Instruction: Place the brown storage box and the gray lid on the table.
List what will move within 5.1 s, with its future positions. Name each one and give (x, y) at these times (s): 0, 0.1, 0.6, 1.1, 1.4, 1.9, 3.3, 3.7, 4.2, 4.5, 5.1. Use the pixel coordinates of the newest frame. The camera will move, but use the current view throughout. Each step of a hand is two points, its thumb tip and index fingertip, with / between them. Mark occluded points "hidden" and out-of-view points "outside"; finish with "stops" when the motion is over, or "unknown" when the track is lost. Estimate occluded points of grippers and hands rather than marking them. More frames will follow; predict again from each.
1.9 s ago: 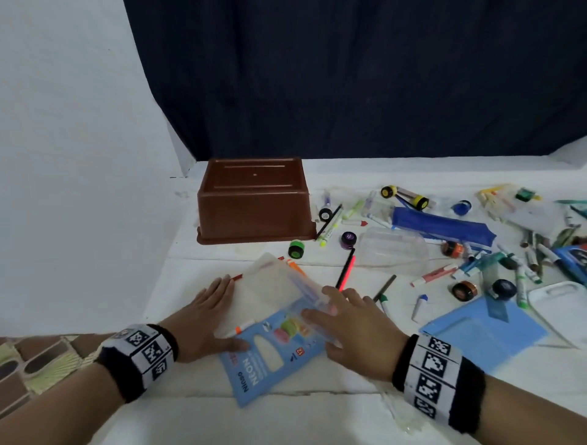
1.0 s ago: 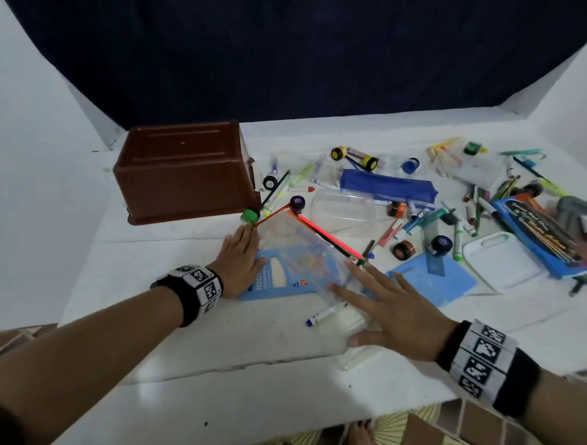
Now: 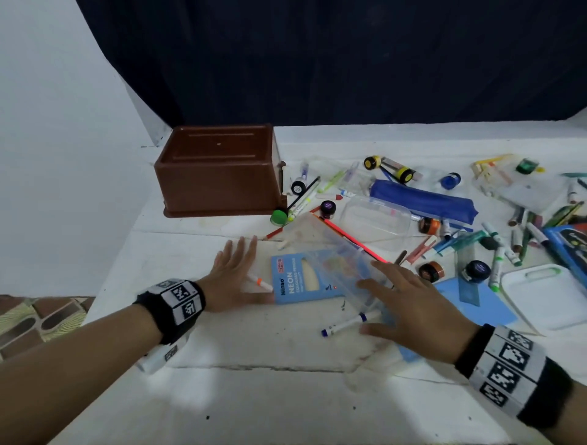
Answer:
brown storage box: (220, 172) (220, 172) (220, 172) (220, 172) (220, 172) (220, 172) (220, 172) (220, 172) (216, 166) (206, 158) (184, 193)
transparent plastic box: (337, 259) (335, 256) (352, 249) (396, 226) (416, 215) stops
blue neon pencil package: (316, 275) (314, 278) (345, 260) (359, 255) (358, 256) (363, 256) (367, 244) stops
light blue plastic sleeve: (459, 312) (455, 312) (455, 321) (428, 326) (432, 327) (455, 321) (424, 330) hidden hidden hidden (437, 316)
left hand: (276, 298)/(257, 238) (287, 305)/(273, 233) (320, 280)/(306, 214) (314, 263)/(312, 208) (311, 257)/(301, 211) (320, 253)/(319, 208) (297, 270)/(300, 257) (178, 177)/(176, 165) (171, 148)/(172, 139) (165, 164)/(155, 132) (119, 203)/(128, 193)
right hand: (361, 332)/(354, 279) (359, 327)/(355, 279) (378, 303)/(377, 273) (424, 267)/(429, 247) (436, 252)/(443, 237) (409, 382)/(376, 324) (354, 276)/(353, 247) (286, 187)/(284, 184) (253, 149)/(262, 147) (244, 166)/(261, 137) (263, 186)/(263, 178)

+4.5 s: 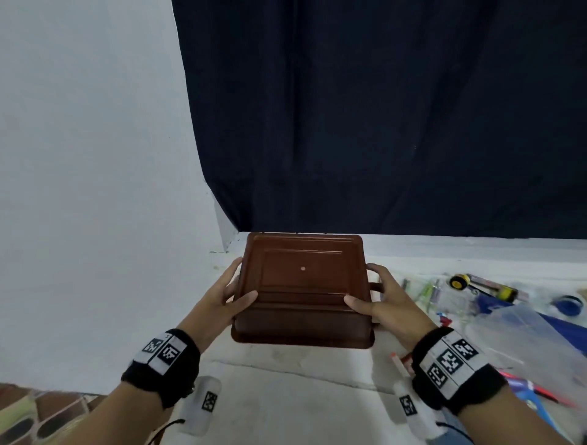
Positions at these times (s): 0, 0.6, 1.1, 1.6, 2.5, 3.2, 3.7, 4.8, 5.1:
brown storage box: (304, 289) (305, 337) (308, 377) outside outside stops
left hand: (256, 293)/(251, 257) (222, 363)/(226, 341) outside/(172, 402) outside outside outside outside outside outside
right hand: (344, 300)/(358, 265) (400, 352)/(394, 337) outside/(456, 400) outside outside outside outside outside outside

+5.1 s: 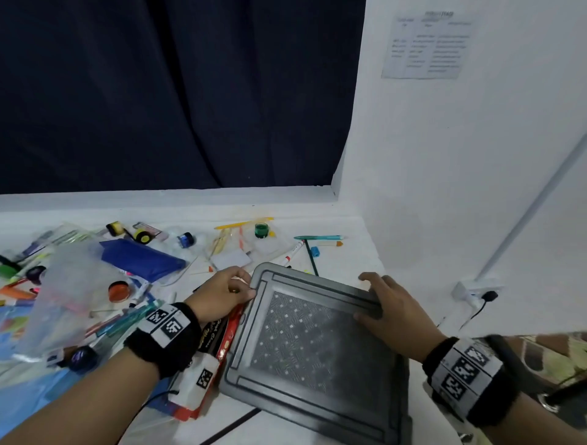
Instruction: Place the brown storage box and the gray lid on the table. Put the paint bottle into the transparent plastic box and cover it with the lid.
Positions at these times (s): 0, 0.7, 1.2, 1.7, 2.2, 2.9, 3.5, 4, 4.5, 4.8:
gray lid: (318, 353) (306, 268) (234, 254) (73, 263) outside outside outside outside outside outside
blue and red pencil box: (216, 344) (215, 331) stops
left hand: (255, 293)/(250, 287) (217, 249)/(224, 247) (101, 262)/(119, 256) outside outside outside outside outside outside outside
right hand: (352, 314)/(358, 280) (378, 265)/(382, 255) (332, 246)/(310, 239) (155, 254)/(142, 230) outside outside outside outside outside outside

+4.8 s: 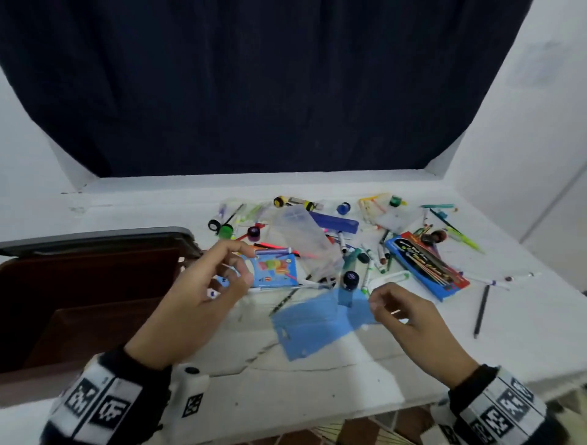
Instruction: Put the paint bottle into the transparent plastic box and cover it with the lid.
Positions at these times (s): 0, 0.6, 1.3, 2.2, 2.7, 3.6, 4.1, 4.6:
transparent plastic box: (305, 240) (313, 251) (301, 172) (374, 315) (384, 335) (337, 348) stops
light blue plastic sleeve: (321, 321) (321, 321) (328, 316) (322, 289) stops
left hand: (253, 276)/(256, 257) (297, 251)/(337, 239) (323, 193)/(308, 156) (378, 340)/(339, 293) (379, 366)/(338, 323) (320, 389)/(290, 330) (317, 385)/(290, 329) (310, 383)/(290, 330)
right hand: (372, 305)/(371, 306) (341, 308)/(332, 297) (337, 310)/(319, 286) (410, 271)/(416, 300) (423, 286)/(414, 304) (393, 364)/(368, 324) (387, 362)/(362, 316) (383, 367)/(363, 324)

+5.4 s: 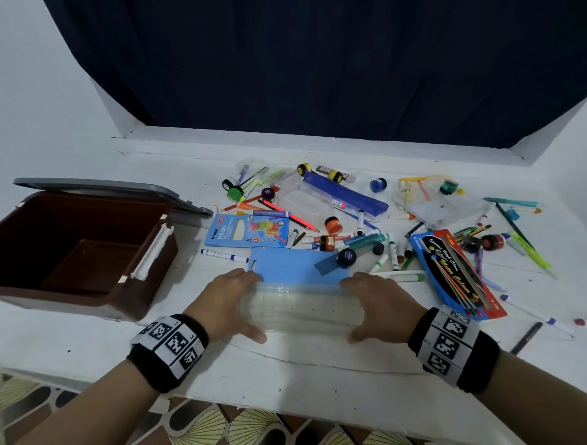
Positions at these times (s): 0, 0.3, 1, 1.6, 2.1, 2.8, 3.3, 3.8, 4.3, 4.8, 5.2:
brown paint bottle: (327, 244) (327, 244) (328, 240) (326, 241) (299, 255) (331, 316) (336, 317) (337, 316) (336, 316) (336, 316) hidden
dark blue paint bottle: (346, 258) (346, 258) (347, 254) (372, 228) (356, 277) (353, 316) (358, 317) (357, 316) (357, 317) (357, 317) hidden
left hand: (266, 340)/(264, 281) (267, 338)/(265, 279) (324, 243)/(328, 235) (324, 244)/(326, 232) (306, 266)/(312, 244) (338, 328)/(335, 305) (342, 326)/(344, 305) (343, 326)/(346, 311) (310, 269)/(311, 257) (266, 188)/(264, 184) (270, 194)/(267, 185)
right hand: (344, 339)/(342, 290) (346, 339)/(338, 286) (342, 260)/(346, 244) (365, 240)/(371, 226) (353, 287)/(352, 273) (348, 326)/(347, 308) (353, 326)/(348, 314) (351, 325)/(352, 312) (355, 264)/(355, 249) (335, 212)/(343, 212) (326, 218)/(339, 220)

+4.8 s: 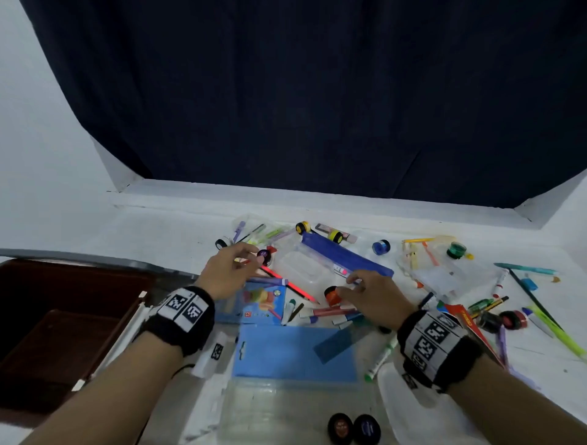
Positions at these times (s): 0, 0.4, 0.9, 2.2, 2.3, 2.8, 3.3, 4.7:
purple paint bottle: (263, 257) (263, 255) (263, 236) (286, 428) (286, 426) (285, 421) (285, 429) hidden
orange paint bottle: (333, 295) (333, 295) (337, 272) (313, 431) (313, 429) (312, 427) (313, 427) hidden
left hand: (261, 258)/(259, 252) (266, 257)/(264, 246) (266, 244)/(269, 234) outside/(297, 415) outside/(297, 415) (293, 432)/(296, 416) (286, 427)/(282, 410) (338, 234)/(345, 231)
right hand: (337, 287)/(346, 284) (327, 288)/(340, 290) (328, 278)/(338, 275) outside/(306, 418) outside/(305, 417) (305, 442)/(303, 421) outside/(302, 408) (375, 240)/(384, 242)

